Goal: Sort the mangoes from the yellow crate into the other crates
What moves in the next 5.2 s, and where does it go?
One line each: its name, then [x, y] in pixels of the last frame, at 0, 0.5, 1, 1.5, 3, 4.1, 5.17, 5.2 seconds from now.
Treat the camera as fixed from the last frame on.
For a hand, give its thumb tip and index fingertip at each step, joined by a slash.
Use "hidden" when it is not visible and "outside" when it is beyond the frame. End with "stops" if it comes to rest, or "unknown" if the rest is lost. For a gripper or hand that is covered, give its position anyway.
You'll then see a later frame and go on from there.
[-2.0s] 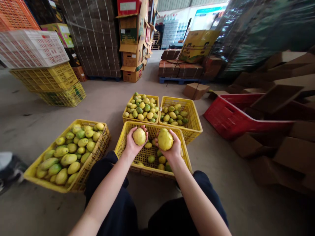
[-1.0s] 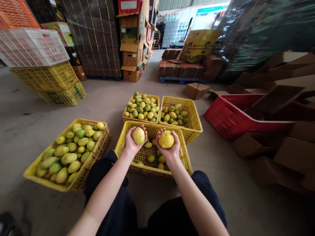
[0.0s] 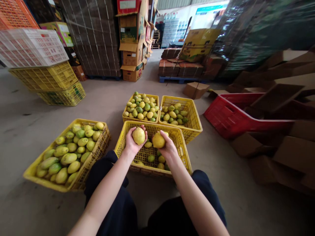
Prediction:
large yellow mango: [159, 140] [159, 140] [159, 138] [159, 134] [162, 133] [164, 136] [159, 137] [159, 137]
right hand: [159, 131]/[162, 131] [160, 131]/[161, 132] [165, 133]/[161, 131] [164, 131]/[164, 127] [168, 129]/[161, 127] [168, 132]/[159, 133] [162, 132]/[156, 131] [162, 132]/[157, 131]

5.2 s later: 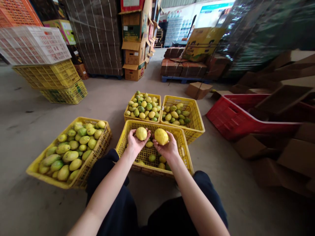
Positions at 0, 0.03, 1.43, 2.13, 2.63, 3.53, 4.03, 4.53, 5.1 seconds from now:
small yellow-green mango: [141, 134] [141, 133] [144, 143] [143, 147] [143, 146] [145, 129] [144, 129] [146, 128] [145, 126]
large yellow mango: [161, 136] [161, 136] [162, 144] [162, 147] [162, 147] [162, 136] [166, 136] [167, 134] [161, 130]
left hand: [137, 129]/[142, 126] [136, 129]/[142, 126] [146, 134]/[149, 141] [148, 137]/[148, 145] [148, 136]/[148, 145] [140, 127]/[146, 122] [139, 123]/[149, 123] [146, 126]/[145, 126] [150, 131]/[144, 120]
right hand: [165, 131]/[159, 131] [164, 131]/[159, 131] [164, 133]/[159, 137] [169, 135]/[160, 126] [176, 131]/[166, 120] [169, 131]/[163, 130] [172, 129]/[163, 129] [173, 128]/[165, 129] [153, 135]/[163, 126]

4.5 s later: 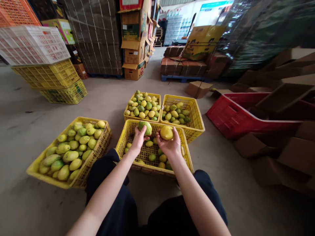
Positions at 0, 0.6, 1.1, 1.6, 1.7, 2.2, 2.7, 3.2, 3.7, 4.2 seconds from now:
small yellow-green mango: [145, 128] [144, 125] [146, 127] [143, 125] [140, 127] [140, 136] [137, 139] [142, 134] [137, 131] [136, 139]
large yellow mango: [166, 133] [161, 129] [160, 129] [156, 129] [155, 129] [152, 137] [149, 145] [153, 138] [160, 136] [173, 137]
left hand: [145, 125]/[144, 125] [149, 131]/[143, 120] [149, 135]/[145, 121] [141, 126]/[143, 120] [143, 127]/[144, 122] [136, 122]/[141, 125] [133, 125]/[138, 127] [137, 128]/[142, 127] [133, 122]/[140, 124] [135, 133]/[138, 131]
right hand: [172, 127]/[165, 128] [153, 134]/[163, 125] [154, 137]/[161, 124] [159, 135]/[162, 126] [160, 134]/[161, 127] unknown

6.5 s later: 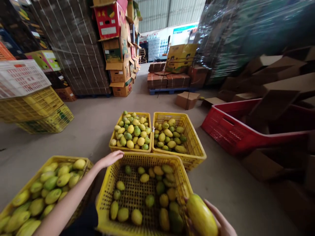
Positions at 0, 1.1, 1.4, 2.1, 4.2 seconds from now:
left hand: [123, 157]/[125, 154] [128, 208]/[123, 207] [131, 212]/[126, 213] [123, 189]/[123, 183] unknown
right hand: [197, 204]/[191, 195] [175, 195]/[166, 192] [173, 195]/[169, 191] [191, 203]/[189, 200] [191, 188]/[185, 188]

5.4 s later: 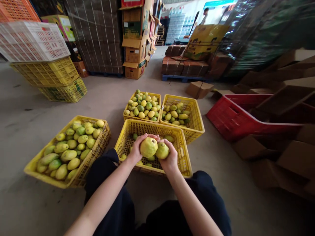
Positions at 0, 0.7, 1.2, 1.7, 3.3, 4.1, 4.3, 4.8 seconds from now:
large bumpy yellow-green mango: [149, 147] [148, 146] [147, 145] [145, 138] [145, 150] [158, 140] [156, 142] [158, 152]
oval greenish-yellow mango: [162, 151] [163, 151] [161, 152] [158, 144] [142, 134] [143, 138] [142, 140] [143, 150]
left hand: [146, 133]/[153, 136] [146, 132]/[155, 131] [143, 128]/[147, 128] [140, 131]/[145, 131] [138, 129]/[140, 133] [139, 129]/[146, 128] [140, 129]/[149, 129] [143, 133]/[153, 132]
right hand: [166, 139]/[163, 142] [166, 140]/[157, 140] [164, 142]/[156, 141] [162, 137]/[158, 137] [139, 160]/[142, 139] [149, 143]/[159, 134] [148, 148]/[156, 134] [164, 145]/[153, 144]

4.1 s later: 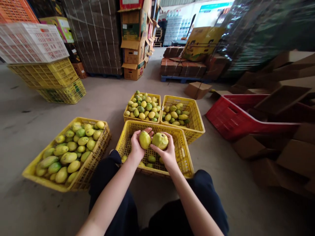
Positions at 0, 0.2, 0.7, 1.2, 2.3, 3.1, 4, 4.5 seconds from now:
large bumpy yellow-green mango: [160, 141] [159, 143] [161, 154] [159, 156] [160, 155] [154, 147] [163, 147] [164, 158]
oval greenish-yellow mango: [145, 140] [144, 141] [145, 151] [143, 153] [144, 152] [142, 141] [143, 143] [142, 149]
left hand: [141, 131]/[148, 129] [142, 130]/[151, 130] [145, 135]/[155, 134] [142, 133]/[150, 132] [142, 132]/[150, 133] [138, 135]/[140, 135] [141, 128]/[144, 134] [142, 132]/[144, 144]
right hand: [151, 145]/[161, 135] [151, 149]/[158, 135] [168, 146]/[155, 146] [164, 149]/[151, 146] [172, 142]/[152, 143] [157, 141]/[154, 141] [169, 135]/[158, 138] [167, 148]/[155, 149]

